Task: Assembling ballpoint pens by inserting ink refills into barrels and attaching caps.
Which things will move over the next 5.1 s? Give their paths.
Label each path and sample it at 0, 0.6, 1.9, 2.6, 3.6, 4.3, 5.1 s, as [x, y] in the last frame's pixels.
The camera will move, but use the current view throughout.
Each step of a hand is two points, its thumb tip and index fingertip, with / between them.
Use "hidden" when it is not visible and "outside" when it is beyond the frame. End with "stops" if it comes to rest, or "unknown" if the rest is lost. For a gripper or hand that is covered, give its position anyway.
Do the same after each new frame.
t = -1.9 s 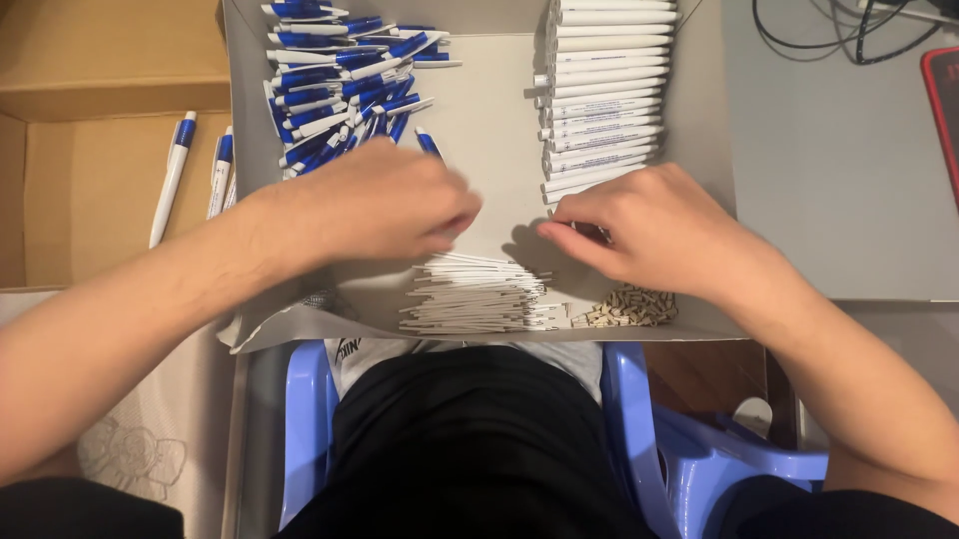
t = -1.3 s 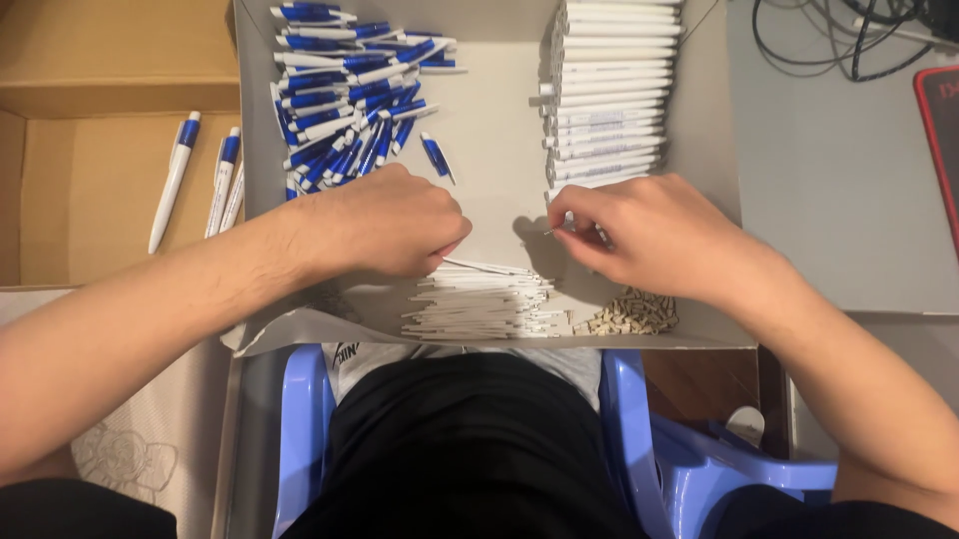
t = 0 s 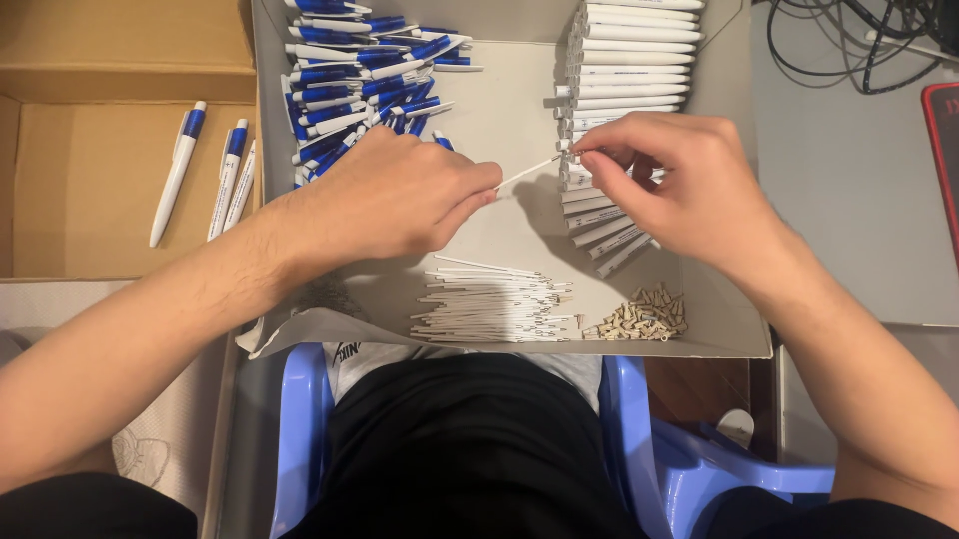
thin white ink refill: [521, 175] [538, 193] [518, 189] [512, 177] [492, 193] hidden hidden
white pen barrel: [623, 255] [623, 255] hidden hidden [589, 206] [540, 204] [532, 214]
left hand: [490, 195]/[455, 205] [508, 209]/[473, 215] [484, 213]/[471, 220] [482, 210]/[454, 211] [457, 207]/[428, 208] [453, 184]/[453, 133] [319, 182]/[318, 185]
right hand: [589, 155]/[580, 157] [557, 195]/[551, 192] [637, 275]/[619, 268] [637, 277]/[614, 278] [573, 210]/[569, 184] [545, 216]/[544, 201] [544, 215]/[534, 199]

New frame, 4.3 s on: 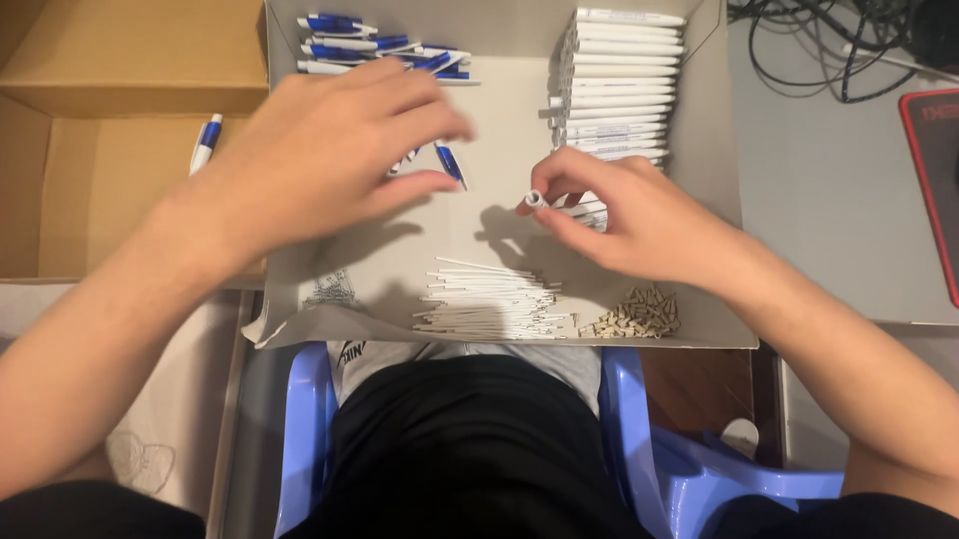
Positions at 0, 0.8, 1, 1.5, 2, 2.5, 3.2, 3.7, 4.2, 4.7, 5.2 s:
white pen barrel: [533, 202] [527, 213] [529, 213] [573, 145] [598, 123] [584, 138] [564, 176] [552, 191] [550, 192] stops
left hand: [453, 185]/[453, 138] [328, 189]/[327, 191] [339, 196]/[340, 191] [496, 213]/[504, 228] [619, 259]/[624, 283] [656, 276]/[630, 291] [536, 142]/[555, 152] [502, 152]/[565, 169] [503, 166]/[557, 170] [479, 154]/[494, 136] [436, 160]/[441, 172]
right hand: [539, 215]/[539, 202] [539, 215]/[529, 201] [544, 215]/[531, 203] [584, 150]/[567, 138] [607, 128]/[590, 120] [589, 143]/[576, 133] [556, 194]/[549, 184] [549, 205]/[549, 201] [547, 206]/[536, 196] [546, 207]/[551, 208] [541, 211]/[545, 212]

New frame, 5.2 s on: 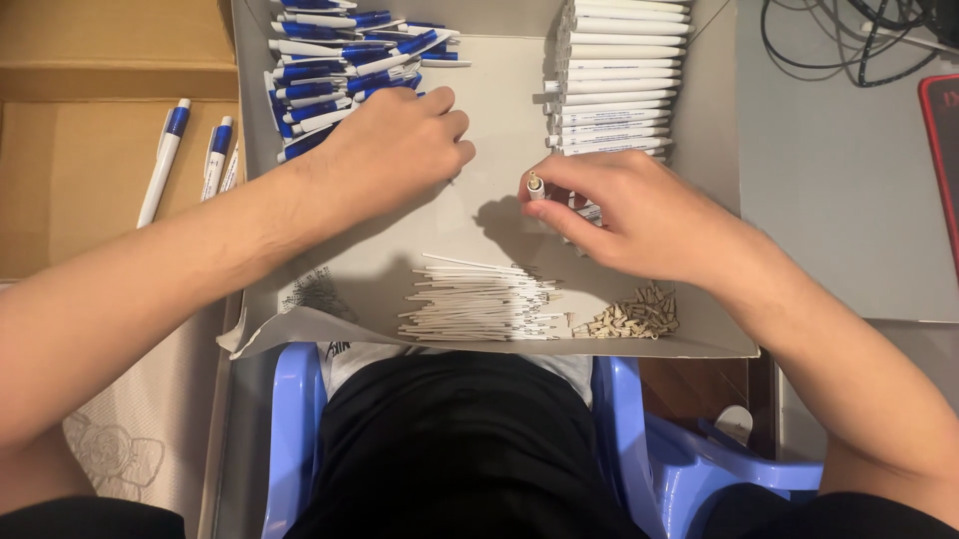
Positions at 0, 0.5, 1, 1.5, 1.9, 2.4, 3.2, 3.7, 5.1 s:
white pen barrel: [535, 189] [537, 181] [535, 184] [562, 204] [571, 211] [526, 175] [526, 196] [534, 199] [516, 203]
blue pen cap with white clip: hidden [489, 147] [495, 171] [502, 199] hidden hidden hidden hidden hidden
small beige plunger piece: [533, 181] [517, 170] [515, 176] hidden hidden hidden hidden hidden hidden
left hand: [422, 149]/[428, 163] [484, 154]/[490, 132] [488, 177]/[497, 168] [497, 223]/[530, 205] [479, 199]/[540, 193] [451, 162]/[480, 199] [477, 231]/[502, 194] [471, 211]/[466, 222] [477, 220]/[475, 205]
right hand: [532, 210]/[536, 210] [539, 198]/[549, 203] [538, 198]/[553, 204] [532, 212]/[538, 183] [538, 220]/[550, 180] [575, 176]/[533, 182] [547, 202]/[547, 222] [537, 213]/[522, 189] [546, 201]/[559, 235]

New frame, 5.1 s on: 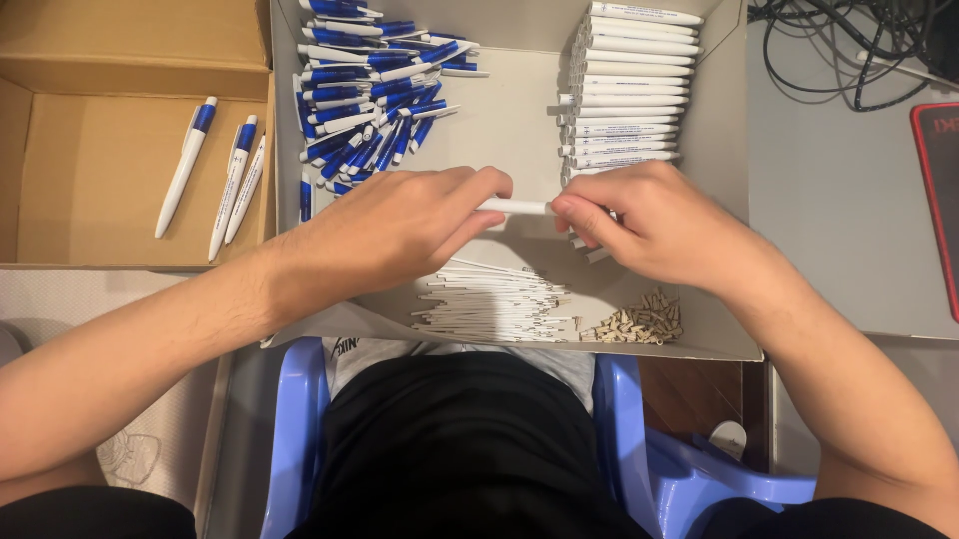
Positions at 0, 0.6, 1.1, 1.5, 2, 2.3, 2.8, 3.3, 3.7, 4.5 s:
left hand: [495, 222]/[492, 209] [495, 221]/[490, 214] [495, 221]/[495, 214] [493, 221]/[497, 212] [493, 227]/[506, 206] [465, 223]/[508, 203] [480, 226]/[514, 192] [498, 246]/[509, 207] [482, 228]/[518, 188] [498, 228]/[523, 185]
right hand: [561, 207]/[571, 240] [554, 217]/[558, 225] [553, 218]/[554, 216] [547, 226]/[540, 214] [560, 211]/[566, 229] [555, 221]/[552, 209] [546, 232]/[537, 208] [561, 220]/[548, 220] [551, 236]/[548, 216] [554, 233]/[570, 252]

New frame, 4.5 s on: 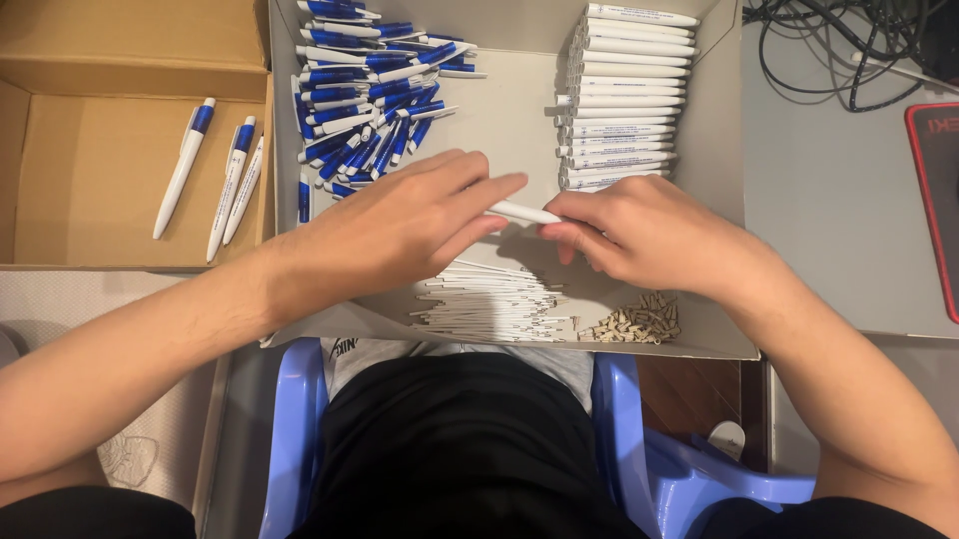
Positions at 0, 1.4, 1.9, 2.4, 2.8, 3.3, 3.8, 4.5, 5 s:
white pen barrel: [529, 214] hidden [196, 195] [216, 194] stops
blue pen cap with white clip: hidden hidden [151, 111] [176, 126] [204, 141] stops
thin white ink refill: hidden hidden hidden hidden hidden hidden [511, 207] [501, 179] [504, 214]
right hand: [551, 232]/[568, 251] [586, 198]/[607, 215] [572, 261]/[581, 265] [533, 262]/[547, 263] [541, 275]/[532, 253] [533, 222]/[558, 228] [536, 170]/[530, 163] [543, 158]/[523, 151] [522, 213]/[510, 205]

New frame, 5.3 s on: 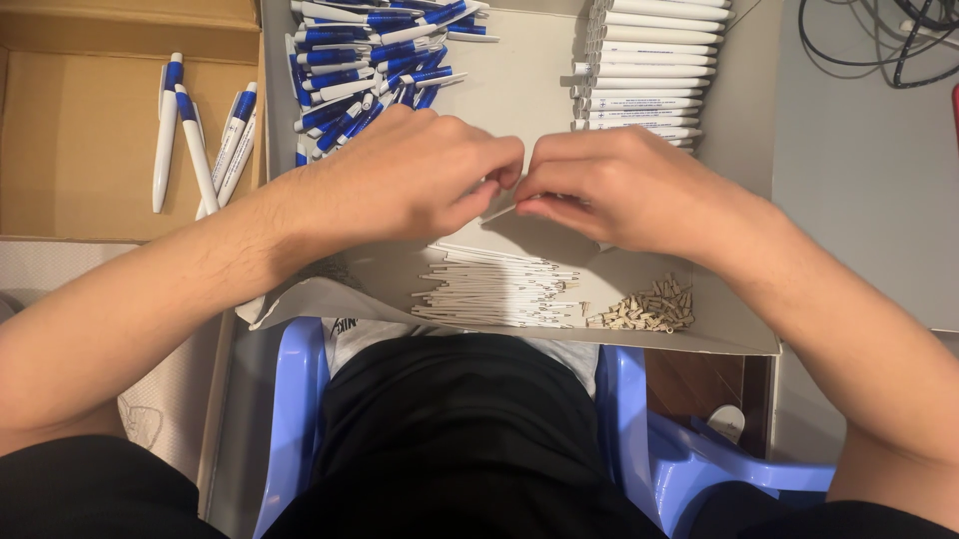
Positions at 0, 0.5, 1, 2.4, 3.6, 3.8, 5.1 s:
thin white ink refill: [501, 213] hidden hidden [524, 164] hidden hidden hidden
white pen barrel: hidden hidden hidden [560, 182] [542, 167] [540, 171] [530, 192]
left hand: [487, 182]/[487, 189] [542, 214]/[535, 200] [529, 211]/[519, 210] [509, 164]/[487, 171] [541, 175]/[556, 146] [536, 180]/[532, 166] [538, 189]/[533, 187]
right hand: [529, 207]/[524, 206] [524, 225]/[539, 220] [515, 238]/[541, 225] [562, 198]/[572, 179] [548, 184]/[551, 167] [547, 188]/[557, 175] [649, 290]/[688, 277]

